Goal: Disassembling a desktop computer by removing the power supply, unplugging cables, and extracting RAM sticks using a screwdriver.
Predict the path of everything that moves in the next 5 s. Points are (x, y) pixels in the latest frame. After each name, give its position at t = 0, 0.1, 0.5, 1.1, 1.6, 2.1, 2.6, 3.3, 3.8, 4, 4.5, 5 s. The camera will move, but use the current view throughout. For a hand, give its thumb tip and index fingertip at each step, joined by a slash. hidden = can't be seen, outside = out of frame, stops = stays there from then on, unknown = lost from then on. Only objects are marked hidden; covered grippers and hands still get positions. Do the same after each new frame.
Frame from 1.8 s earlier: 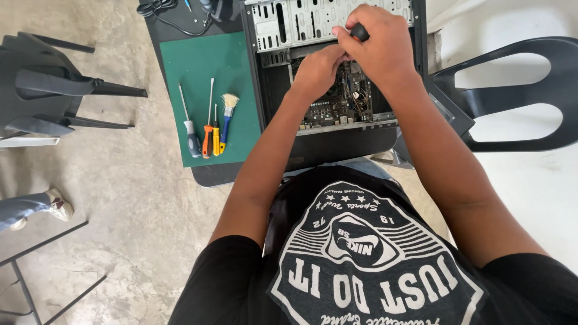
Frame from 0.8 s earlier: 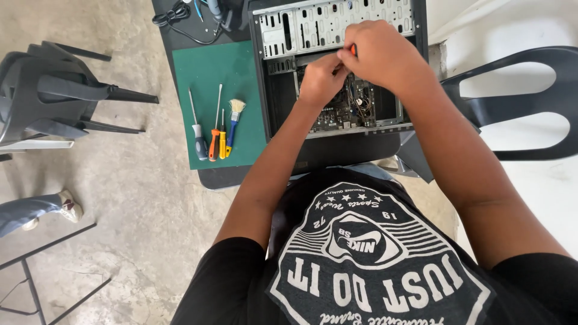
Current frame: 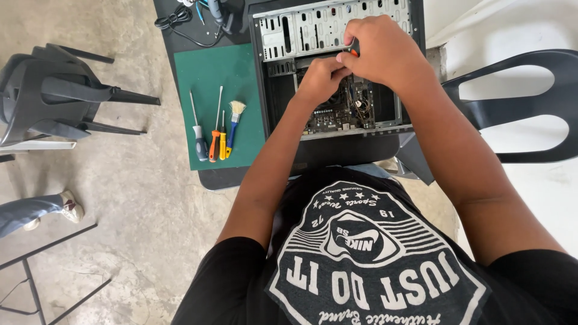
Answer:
long screwdriver with black and orange handle: (352, 51) (350, 51) (347, 57) (351, 53) (352, 48) (358, 44) (338, 51) (322, 49) (325, 54) (326, 55) (326, 65) (320, 59)
left hand: (349, 69)/(349, 69) (345, 69)/(338, 78) (344, 71)/(346, 70) (349, 74)/(348, 75) (355, 75)/(354, 58) (355, 67)/(355, 53) (332, 66)/(331, 73) (321, 68)/(324, 68) (321, 73)/(323, 74) stops
right hand: (341, 57)/(349, 46) (338, 60)/(348, 48) (334, 64)/(344, 58) (342, 62)/(346, 51) (348, 56)/(352, 42) (347, 42)/(358, 35) (327, 42)/(337, 33) (307, 51)/(315, 38) (309, 59)/(318, 50) (311, 57)/(319, 48) (332, 70)/(323, 70) (311, 67)/(314, 60)

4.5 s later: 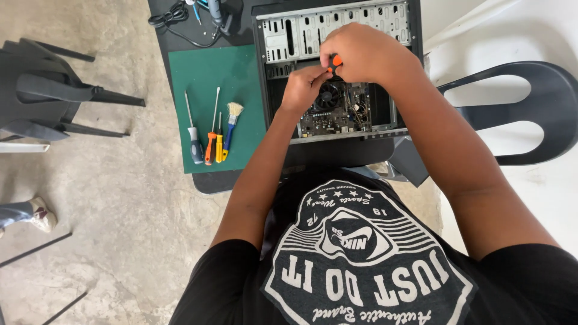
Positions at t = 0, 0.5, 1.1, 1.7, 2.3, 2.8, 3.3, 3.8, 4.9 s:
long screwdriver with black and orange handle: (332, 65) (326, 58) (320, 57) (322, 63) (335, 55) (364, 54) (391, 66) (421, 96) (433, 102)
small black cooling fan with cable: (327, 96) (327, 96) (327, 96) (327, 96) (327, 96) (328, 95) (333, 96) (332, 96) (207, 80)
left hand: (330, 73)/(330, 76) (327, 73)/(327, 73) (317, 74)/(311, 82) (321, 74)/(323, 74) (330, 88)/(322, 73) (325, 118)/(323, 74) (338, 120)/(338, 70) (331, 110)/(334, 81) (224, 90)/(198, 62)
right hand: (340, 69)/(331, 69) (319, 66)/(322, 58) (314, 69)/(320, 58) (335, 62)/(324, 52) (319, 58)/(325, 47) (357, 34)/(365, 36) (401, 45)/(406, 49) (437, 84)/(441, 90) (453, 88)/(458, 93)

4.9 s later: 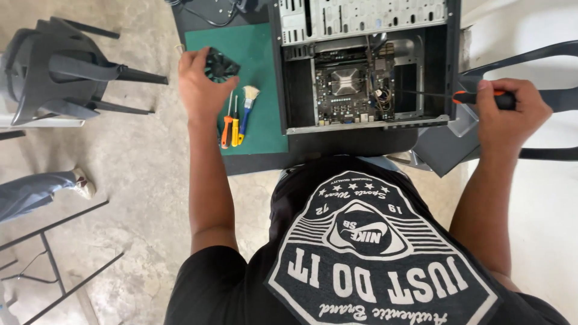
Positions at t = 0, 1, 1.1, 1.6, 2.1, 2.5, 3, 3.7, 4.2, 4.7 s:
long screwdriver with black and orange handle: (461, 97) (468, 142) (469, 144) (340, 115) (250, 131) (254, 134) (261, 121) (261, 111) stops
small black cooling fan with cable: (219, 67) (243, 42) (240, 42) stops
left hand: (236, 78)/(210, 49) (255, 47)/(225, 34) (258, 52)/(223, 37) (280, 122)/(276, 103) (258, 138)/(262, 134) (259, 137)/(258, 128) (267, 123)/(265, 117) (316, 71)/(324, 76) (339, 88)/(339, 84) (328, 85)/(326, 86)
right hand: (486, 81)/(491, 86) (502, 140)/(507, 147) (511, 143)/(511, 149) (344, 168)/(338, 128) (352, 88)/(351, 75) (359, 75)/(365, 67) (358, 94)/(362, 97) (358, 94)/(369, 90) (360, 84)/(362, 80) (359, 79)/(360, 77)

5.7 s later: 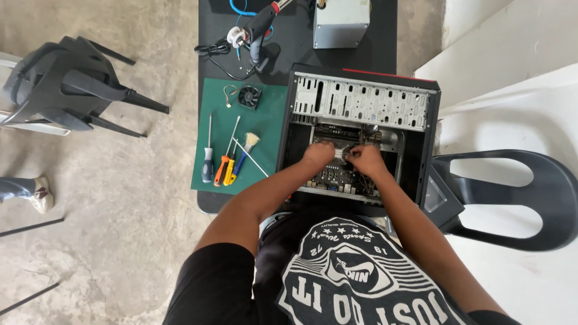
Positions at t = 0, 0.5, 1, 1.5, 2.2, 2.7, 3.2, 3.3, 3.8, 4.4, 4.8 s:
left hand: (328, 151)/(326, 150) (320, 154)/(325, 148) (321, 156)/(321, 153) (318, 156)/(317, 155) (324, 156)/(324, 156) (327, 154)/(320, 160) (330, 152)/(318, 149) (329, 155)/(321, 157) (330, 158)/(321, 164) (326, 163)/(319, 160) (322, 159)/(318, 161)
right hand: (348, 158)/(351, 154) (350, 157)/(350, 154) (345, 156)/(353, 154) (345, 159)/(350, 156) (349, 154)/(354, 164) (350, 155)/(353, 164) (347, 154)/(355, 161) (346, 156)/(355, 163) (345, 164)/(355, 163) (347, 173)/(351, 162) (352, 168)/(352, 159)

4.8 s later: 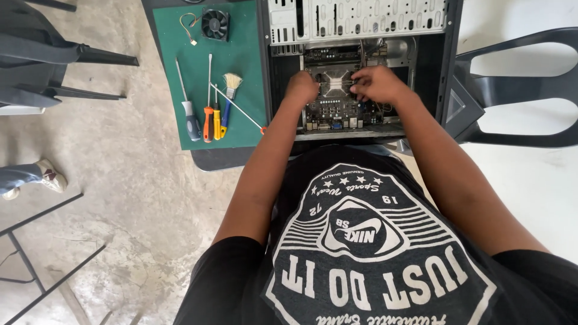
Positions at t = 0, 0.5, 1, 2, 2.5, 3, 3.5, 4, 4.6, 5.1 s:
thin metal heatsink retaining clip: hidden hidden hidden hidden hidden hidden (351, 85) (353, 80) (302, 106) (219, 73)
left hand: (316, 85)/(312, 88) (314, 89)/(316, 82) (315, 91)/(312, 89) (312, 84)/(314, 86) (311, 79)/(313, 82) (313, 79)/(314, 82) (345, 86)/(343, 81) (352, 89)/(348, 85) (305, 117)/(289, 103) (233, 88)/(220, 73)
right hand: (352, 92)/(351, 80) (351, 88)/(350, 82) (349, 88)/(350, 81) (349, 90)/(346, 78) (348, 90)/(346, 79) (349, 89)/(346, 77) (356, 91)/(354, 80) (367, 83)/(366, 76) (315, 127)/(314, 117) (299, 137)/(291, 122)

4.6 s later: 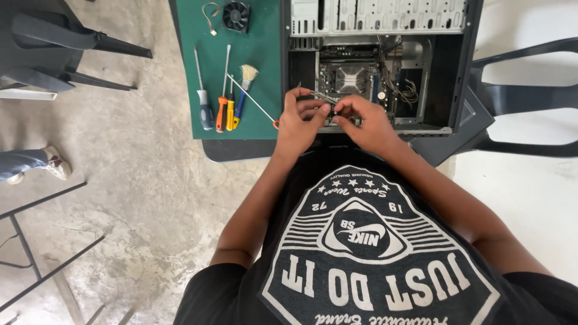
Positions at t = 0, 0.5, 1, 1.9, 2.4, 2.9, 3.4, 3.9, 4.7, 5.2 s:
silver finned heatsink: (350, 80) (350, 80) (350, 80) (350, 80) (345, 87) (350, 82) outside outside hidden hidden
thin metal heatsink retaining clip: (323, 97) (243, 60) (259, 15) hidden hidden hidden hidden hidden hidden hidden
left hand: (326, 108)/(310, 94) (255, 76)/(243, 61) (254, 34)/(254, 32) (321, 83)/(319, 75) (319, 82)/(319, 76) (310, 69)/(314, 61) (290, 91)/(277, 55) (297, 83)/(282, 50) (307, 77)/(283, 52) (306, 78)/(278, 52)
right hand: (335, 119)/(335, 108) (318, 128)/(311, 113) (321, 118)/(318, 111) (331, 106)/(338, 81) (351, 103)/(343, 71) (351, 107)/(344, 71) outside outside outside (364, 80)/(366, 77)

